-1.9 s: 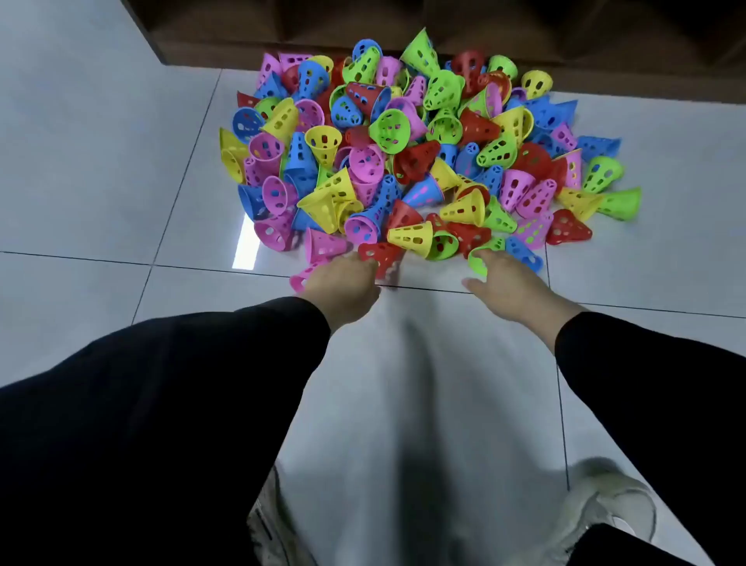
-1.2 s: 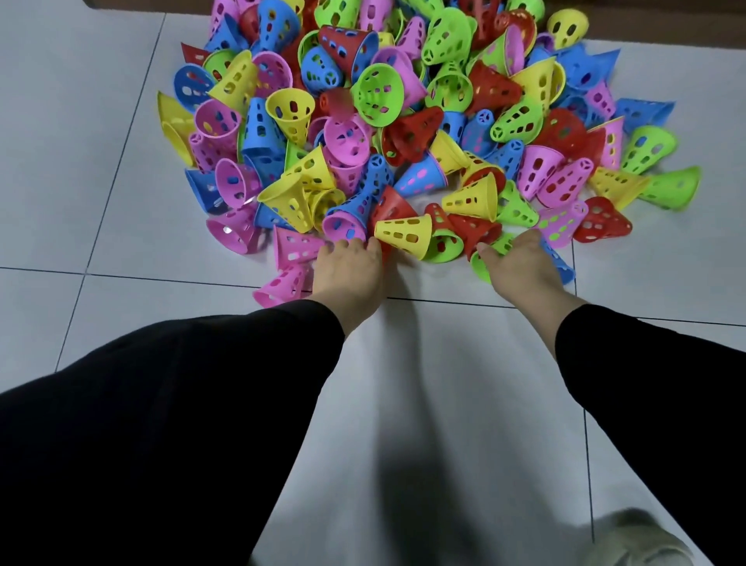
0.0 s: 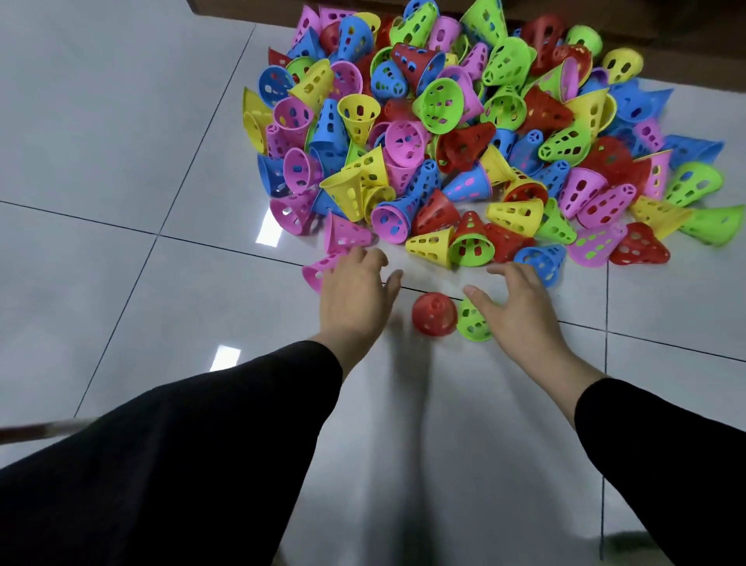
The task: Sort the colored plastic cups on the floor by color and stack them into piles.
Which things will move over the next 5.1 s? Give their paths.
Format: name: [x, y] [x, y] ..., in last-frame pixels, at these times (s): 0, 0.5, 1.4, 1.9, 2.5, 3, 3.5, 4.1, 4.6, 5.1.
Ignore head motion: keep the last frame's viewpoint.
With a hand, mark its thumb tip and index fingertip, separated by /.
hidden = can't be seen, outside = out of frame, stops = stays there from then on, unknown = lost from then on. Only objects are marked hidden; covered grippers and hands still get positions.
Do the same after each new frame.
pink plastic cup: [319, 273] [345, 267] [432, 300] [446, 321] [439, 303] [439, 303] hidden hidden hidden hidden
yellow plastic cup: [431, 246] [416, 242] [498, 249] [487, 324] [493, 307] [493, 307] hidden hidden hidden hidden
red cup with green cup nested inside: [471, 242] [471, 242] [471, 242] [471, 242] [476, 239] [476, 230] [438, 300] [435, 304] [435, 304] hidden
blue plastic cup: [541, 263] [541, 263] [541, 263] [541, 263] [547, 262] [564, 240] [502, 311] [485, 317] stops
pink plastic cup: [345, 233] [345, 233] [345, 233] [345, 233] [345, 233] [345, 233] [345, 233] [378, 245] [420, 237] [448, 301]
red plastic cup: [505, 242] [505, 242] [505, 242] [505, 242] [505, 242] [505, 242] [505, 242] [463, 262] [503, 220] [499, 310]
left hand: [398, 274]/[380, 261] [342, 262]/[321, 218] [443, 319]/[434, 271] [430, 319]/[438, 306] [479, 214]/[452, 219] [490, 229]/[473, 226] [449, 320]/[439, 285] [382, 245]/[360, 236] [433, 260]/[424, 215] [446, 313]/[445, 287]
right hand: [467, 290]/[488, 274] [426, 260]/[422, 222] [480, 258]/[516, 203] [492, 330]/[494, 307] [535, 239]/[573, 247] [546, 240]/[577, 218] [495, 329]/[510, 298] [448, 252]/[480, 259] [476, 232]/[499, 206] [497, 318]/[509, 297]

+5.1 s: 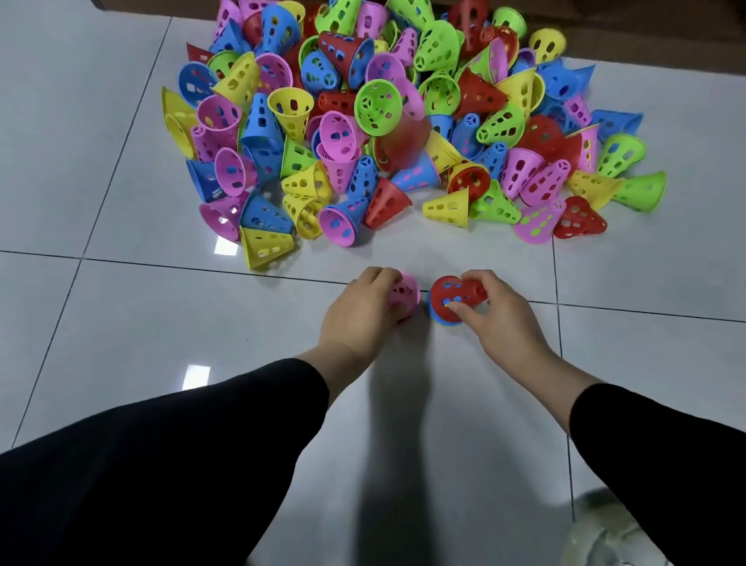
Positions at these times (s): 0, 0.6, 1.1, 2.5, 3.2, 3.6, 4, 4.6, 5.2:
pink plastic cup: [403, 294] [391, 258] [391, 258] hidden hidden hidden hidden hidden hidden
red plastic cup: [455, 296] [449, 258] [449, 258] hidden hidden hidden hidden hidden hidden
blue cup with pink cup nested inside: [343, 219] [351, 213] [357, 208] [391, 265] [391, 265] [391, 265] hidden hidden hidden
yellow plastic cup: [448, 209] [445, 206] [452, 230] [455, 279] [455, 279] [455, 279] [455, 279] hidden hidden
red plastic cup: [386, 203] [386, 203] [386, 203] [392, 201] [378, 194] [376, 203] [397, 252] [409, 253] [417, 233]
green plastic cup: [494, 204] [494, 204] [494, 204] [499, 196] [470, 213] [456, 241] [470, 246] [466, 278] [468, 248]
blue cup with pink cup nested inside: [416, 173] [416, 173] [416, 173] [416, 173] [416, 173] [416, 173] [416, 173] [416, 173] [441, 174]
left hand: [402, 306]/[398, 280] [371, 204]/[359, 195] [364, 228]/[344, 197] [392, 211]/[370, 199] [381, 213]/[362, 192] [376, 225]/[357, 190] [391, 268]/[379, 241] [403, 253]/[396, 234] [439, 189]/[436, 159]
right hand: [453, 305]/[462, 282] [441, 204]/[449, 194] [466, 221]/[438, 200] [498, 207]/[518, 183] [493, 218]/[511, 185] [447, 239]/[463, 211] [479, 261]/[474, 227] [456, 291]/[469, 258] [532, 228]/[538, 203]

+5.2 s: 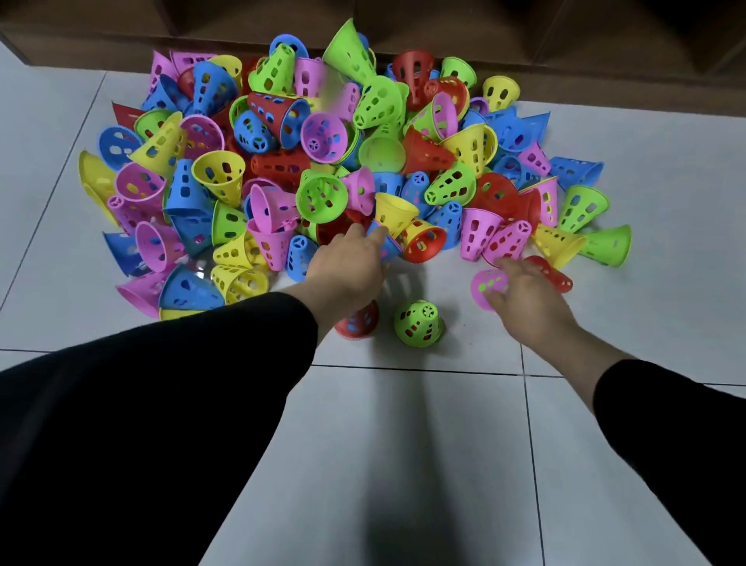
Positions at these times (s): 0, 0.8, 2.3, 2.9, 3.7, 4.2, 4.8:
blue cup with pink cup nested inside: [385, 243] [366, 253] [363, 313] stops
pink plastic cup: [490, 288] [480, 264] [424, 334] [424, 334] hidden hidden hidden
green plastic cup: hidden [462, 293] [460, 287] [448, 301] [408, 363] [408, 363] hidden
yellow plastic cup: [394, 214] [394, 214] [394, 214] [403, 251] [441, 288] [413, 345] [399, 344]
yellow plastic cup: [177, 313] [177, 313] [177, 313] [177, 313] [177, 313] [211, 333] [196, 346]
left hand: [384, 259]/[380, 225] [366, 230]/[357, 232] [403, 296]/[386, 262] [388, 229]/[380, 234] [397, 292]/[405, 285] [200, 318]/[165, 300] [181, 368]/[174, 356]
right hand: [490, 294]/[496, 265] [474, 275]/[498, 249] [459, 296]/[465, 265] [455, 305]/[458, 270] [438, 290]/[457, 271] [415, 346]/[439, 316] [236, 308]/[236, 252]

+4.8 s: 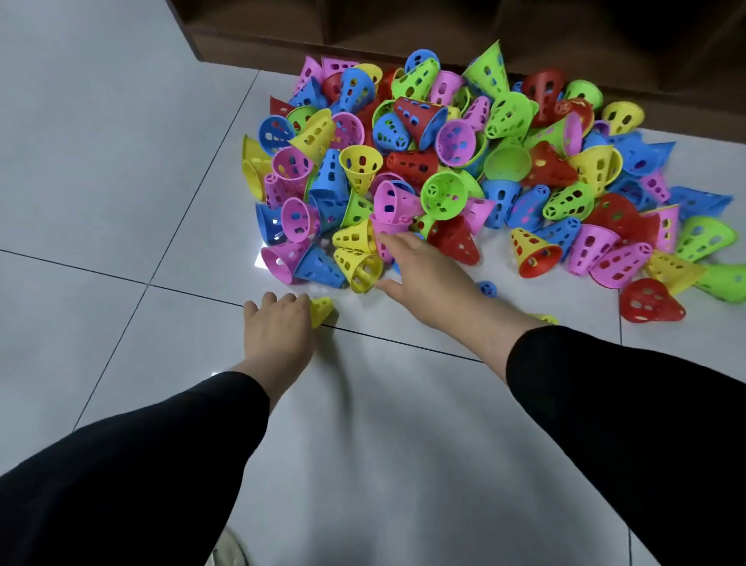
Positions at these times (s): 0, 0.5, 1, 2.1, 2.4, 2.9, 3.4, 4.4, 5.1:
yellow plastic cup: [318, 310] [325, 304] [430, 272] [479, 295] [489, 300] [489, 300] [489, 300] hidden hidden
yellow plastic cup: [359, 270] [374, 308] [548, 248] [536, 315] [536, 315] [536, 315] [536, 315] hidden hidden
red plastic cup: [649, 302] [649, 302] [649, 302] [649, 302] [639, 301] [636, 314] [649, 298] [537, 315] [534, 316]
yellow plastic cup: [533, 252] [533, 252] [533, 252] [533, 252] [542, 259] [529, 262] [542, 225] [496, 307] [483, 301]
red plastic cup: hidden hidden hidden hidden hidden hidden hidden [518, 258] [498, 269]
red plastic cup: [455, 239] [455, 239] [455, 239] [455, 239] [455, 239] [455, 239] [455, 239] [455, 239] [473, 255]
left hand: [306, 327]/[301, 316] [339, 307]/[316, 285] [456, 282]/[424, 255] [547, 251]/[532, 226] [509, 255]/[555, 229] [522, 254]/[535, 247] [571, 237]/[551, 214] [494, 298]/[509, 283] [459, 250]/[470, 247]
right hand: [375, 279]/[379, 232] [385, 317]/[385, 290] [533, 263]/[565, 226] [620, 290]/[650, 268] [651, 329]/[651, 277] [637, 341]/[648, 288] [637, 316]/[652, 264] [535, 304]/[538, 280] [514, 273]/[503, 252]

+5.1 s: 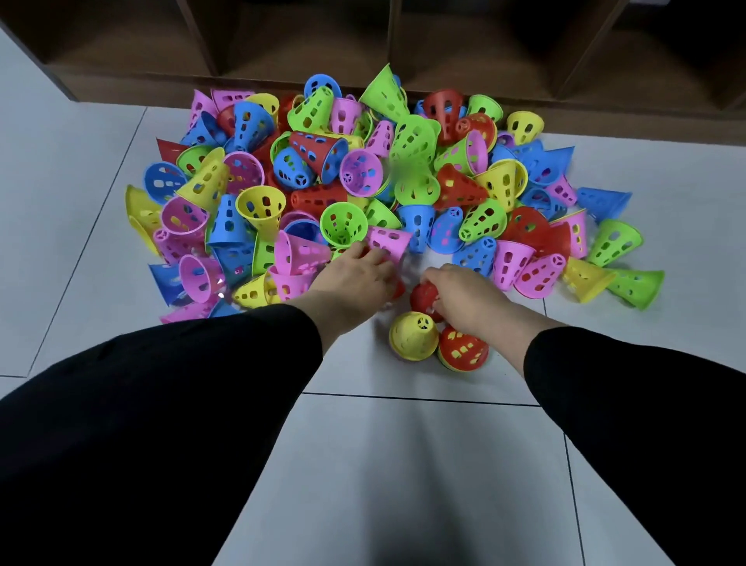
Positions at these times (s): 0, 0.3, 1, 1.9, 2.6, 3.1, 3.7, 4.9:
red plastic cup: [424, 299] [444, 267] [465, 349] [455, 350] [455, 350] [455, 350] hidden hidden
red plastic cup: [396, 288] [405, 303] [425, 338] [405, 341] [405, 341] [405, 341] hidden hidden
blue plastic cup: [327, 293] [327, 293] [327, 293] [329, 319] [337, 309] [401, 330] [410, 342] hidden
green plastic cup: [341, 267] [341, 267] [341, 267] [331, 272] [353, 236] [475, 312] [459, 348] hidden
blue plastic cup: [227, 336] [227, 336] [227, 336] [227, 336] [227, 336] [227, 336] [227, 336] [250, 354]
pink plastic cup: [300, 253] [300, 253] [300, 253] [300, 253] [300, 253] [300, 253] [300, 253] [287, 282]
left hand: [378, 289]/[391, 282] [385, 292]/[395, 275] [421, 348]/[428, 326] [307, 318]/[317, 287] [334, 317]/[319, 285] [398, 342]/[389, 307] [392, 359]/[401, 319] [246, 364]/[238, 352]
right hand: [440, 302]/[427, 280] [452, 272]/[449, 244] [479, 356]/[470, 328] [345, 287]/[330, 266] [356, 263]/[378, 227] [462, 331]/[483, 302] [471, 349]/[476, 314] [314, 302]/[299, 268]

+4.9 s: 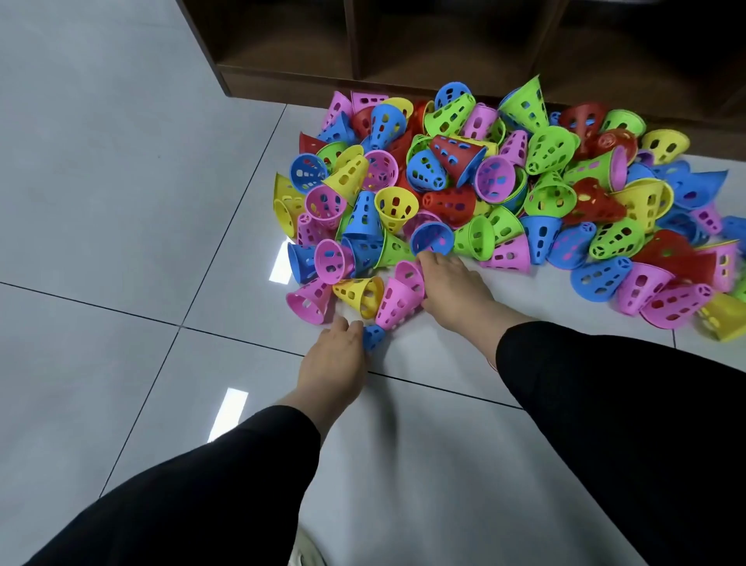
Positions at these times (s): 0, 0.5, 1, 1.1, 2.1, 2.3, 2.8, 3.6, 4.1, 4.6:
blue plastic cup: [373, 337] [370, 340] [453, 297] [494, 299] [532, 350] [529, 344] stops
pink plastic cup: [410, 275] [444, 275] [616, 281] [639, 309] [593, 365] [585, 374] hidden hidden hidden hidden
pink plastic cup: [397, 303] [397, 303] [397, 303] [397, 303] [482, 363] [465, 342] [628, 354] [596, 359] stops
pink plastic cup: [311, 301] [311, 301] [311, 301] [311, 301] [311, 301] [311, 301] [311, 301] [319, 291] [340, 288] [542, 304]
yellow plastic cup: [360, 294] [360, 294] [360, 294] [360, 294] [360, 294] [360, 294] [360, 294] [362, 294] [373, 290] [626, 325]
left hand: [367, 345]/[359, 334] [353, 350]/[354, 331] [463, 294]/[441, 259] [504, 299]/[480, 260] [498, 374]/[466, 351] [480, 342]/[446, 315] [635, 376]/[625, 320] [331, 287]/[305, 290] [359, 300]/[340, 308] [559, 320]/[544, 293]
right hand: [434, 298]/[424, 263] [450, 292]/[448, 248] [611, 307]/[614, 259] [634, 332]/[636, 286] [553, 351]/[532, 317] [572, 331]/[565, 301] [638, 334]/[621, 306] [369, 308]/[374, 260] [366, 315]/[385, 279] [620, 338]/[661, 318]

